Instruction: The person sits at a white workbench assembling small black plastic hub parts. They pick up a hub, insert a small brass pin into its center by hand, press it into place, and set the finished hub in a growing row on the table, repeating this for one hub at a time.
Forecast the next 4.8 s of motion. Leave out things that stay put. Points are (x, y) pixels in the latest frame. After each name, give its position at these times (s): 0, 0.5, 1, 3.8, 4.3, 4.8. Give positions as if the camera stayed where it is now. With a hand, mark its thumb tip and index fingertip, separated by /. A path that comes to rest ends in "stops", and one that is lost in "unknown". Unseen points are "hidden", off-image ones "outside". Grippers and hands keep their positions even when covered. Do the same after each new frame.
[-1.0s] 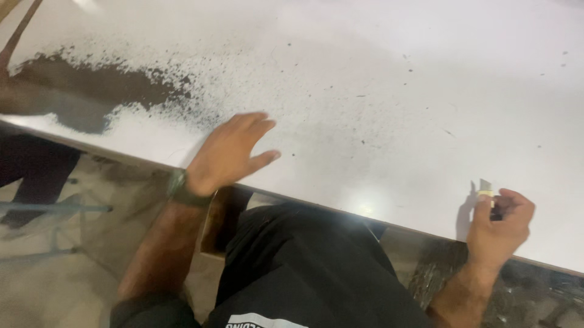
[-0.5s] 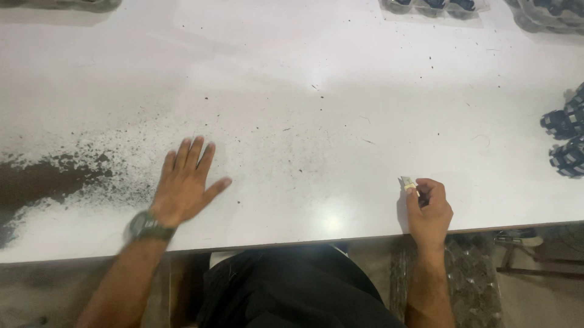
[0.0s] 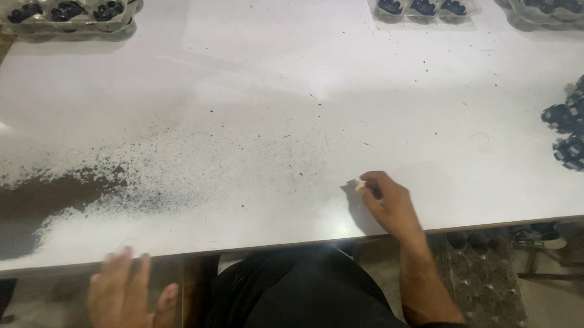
small blade with taped handle: (361, 185) (339, 192) (338, 189) (336, 199) (334, 181) (307, 149)
left hand: (175, 292)/(142, 261) (223, 251)/(196, 225) (194, 255)/(181, 236) (186, 207)/(175, 204) (181, 228)/(173, 227) (175, 231)/(173, 228)
right hand: (362, 190)/(364, 179) (338, 195)/(341, 187) (336, 194)/(340, 186) (338, 206)/(339, 202) (335, 191)/(334, 184) (307, 154)/(304, 133)

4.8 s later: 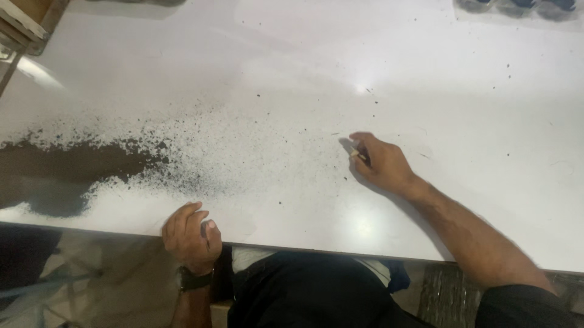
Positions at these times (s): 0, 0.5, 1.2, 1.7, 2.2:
small blade with taped handle: (355, 152) (352, 158) (362, 159) (355, 210) (336, 210)
small black plastic hub: hidden (107, 139) (163, 116) (314, 219) (326, 225)
left hand: (207, 219)/(205, 214) (194, 195)/(185, 213) (177, 116)/(173, 105) (315, 227)/(310, 217) (313, 231)/(318, 214)
right hand: (354, 158)/(354, 135) (349, 166)/(352, 146) (361, 166)/(359, 148) (354, 226)/(347, 213) (320, 234)/(330, 219)

